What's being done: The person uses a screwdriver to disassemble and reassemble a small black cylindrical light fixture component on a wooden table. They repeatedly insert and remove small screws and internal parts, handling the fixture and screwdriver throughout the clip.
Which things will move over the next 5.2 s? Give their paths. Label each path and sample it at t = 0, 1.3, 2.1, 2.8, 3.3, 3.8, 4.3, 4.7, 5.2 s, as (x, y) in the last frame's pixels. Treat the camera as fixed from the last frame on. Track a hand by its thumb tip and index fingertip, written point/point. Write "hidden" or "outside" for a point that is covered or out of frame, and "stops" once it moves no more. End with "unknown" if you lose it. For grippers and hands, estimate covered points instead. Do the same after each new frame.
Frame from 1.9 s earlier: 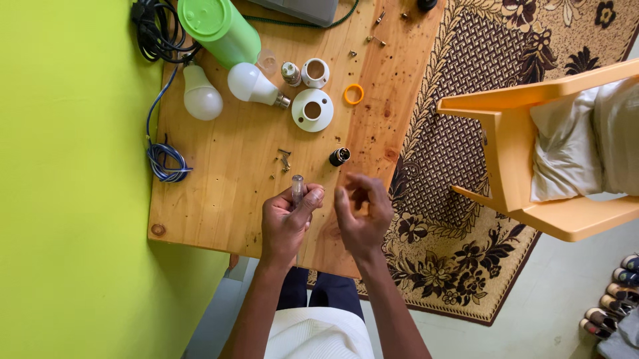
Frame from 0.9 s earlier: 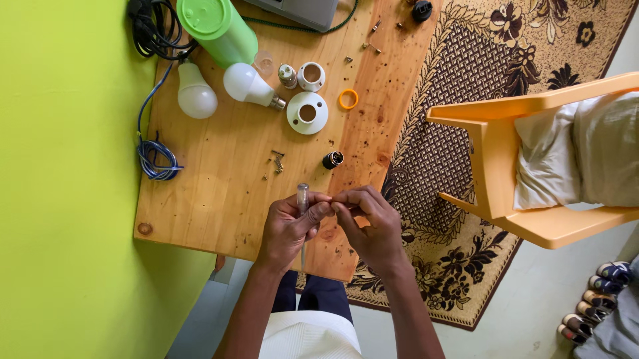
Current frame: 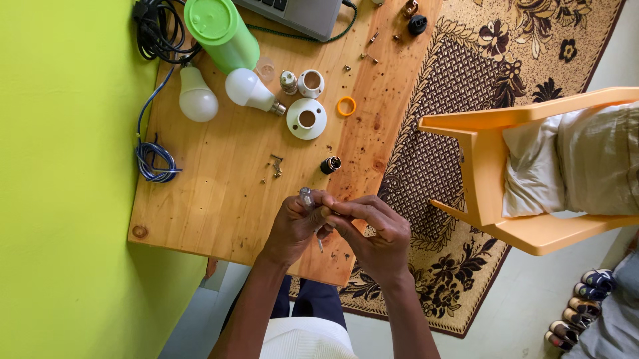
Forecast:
clear-handled screwdriver: (310, 211) (314, 205) (320, 219) (325, 223) (317, 227) (333, 236) (337, 239) stops
small metal terminal piece: (329, 207) (340, 205) (341, 212) (347, 209) (352, 207) (351, 213) stops
left hand: (326, 210)/(333, 208) (337, 210)/(339, 202) (341, 218)/(343, 210) (341, 220)/(341, 208) (331, 212)/(331, 209) (336, 210)/(345, 213) stops
right hand: (329, 220)/(336, 204) (348, 212)/(348, 199) (347, 222)/(344, 209) (353, 217)/(352, 209) (358, 221)/(358, 210) (354, 220)/(358, 207) (352, 225)/(356, 209) (350, 227)/(355, 209) (347, 229)/(352, 210)

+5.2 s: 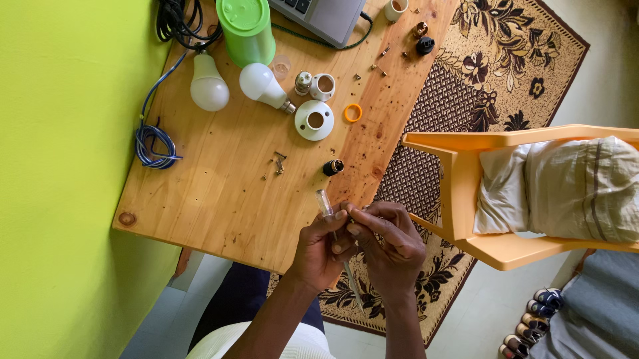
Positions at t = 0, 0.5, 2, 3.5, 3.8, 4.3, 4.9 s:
clear-handled screwdriver: (338, 241) (337, 241) (323, 232) (297, 193) (279, 206) (283, 196) (278, 189)
black cylindrical lamp socket insert: (332, 168) (332, 168) (366, 190) (351, 173) (349, 174) (346, 172) (343, 174)
small metal terminal piece: (349, 213) (347, 212) (330, 195) hidden hidden (298, 187) (298, 187)
left hand: (339, 212)/(348, 211) (335, 210)/(347, 210) (319, 193)/(324, 197) (312, 189)/(308, 190) (301, 196)/(297, 182) (297, 179)/(297, 179) (278, 190)/(276, 183)
right hand: (349, 229)/(357, 210) (347, 227)/(355, 206) (358, 200)/(368, 174) (350, 184)/(362, 170) (343, 183)/(358, 172) (339, 182)/(355, 171) (343, 149)/(346, 143)

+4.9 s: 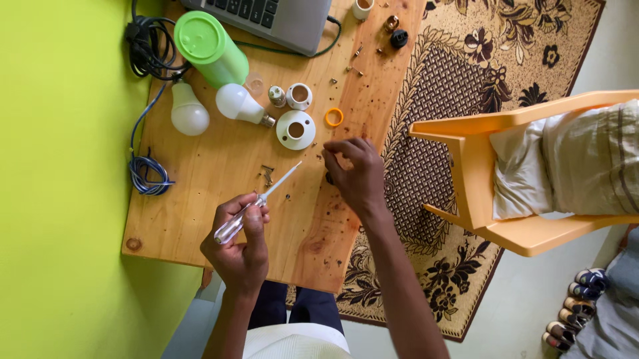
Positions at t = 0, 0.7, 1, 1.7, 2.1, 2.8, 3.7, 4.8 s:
clear-handled screwdriver: (257, 204) (251, 210) (251, 216) (281, 250) (269, 261) (310, 217) (314, 246) (345, 229)
black cylindrical lamp socket insert: (329, 178) (329, 178) (329, 178) (329, 178) (329, 178) (329, 178) (363, 174) (369, 174)
tiny metal screw: hidden hidden hidden (348, 198) (338, 199) (325, 210) (352, 180) hidden
left hand: (256, 207)/(256, 199) (250, 212)/(251, 204) (248, 220)/(249, 210) (281, 244)/(281, 244) (280, 237)/(275, 254) (320, 215)/(311, 218) (315, 261)/(313, 234) (340, 250)/(340, 227)
right hand: (327, 154)/(330, 148) (313, 142)/(321, 139) (346, 142)/(349, 146) (352, 200)/(352, 200) (345, 208)/(343, 199) (328, 222)/(329, 209) (356, 190)/(365, 165) (382, 176)/(369, 160)

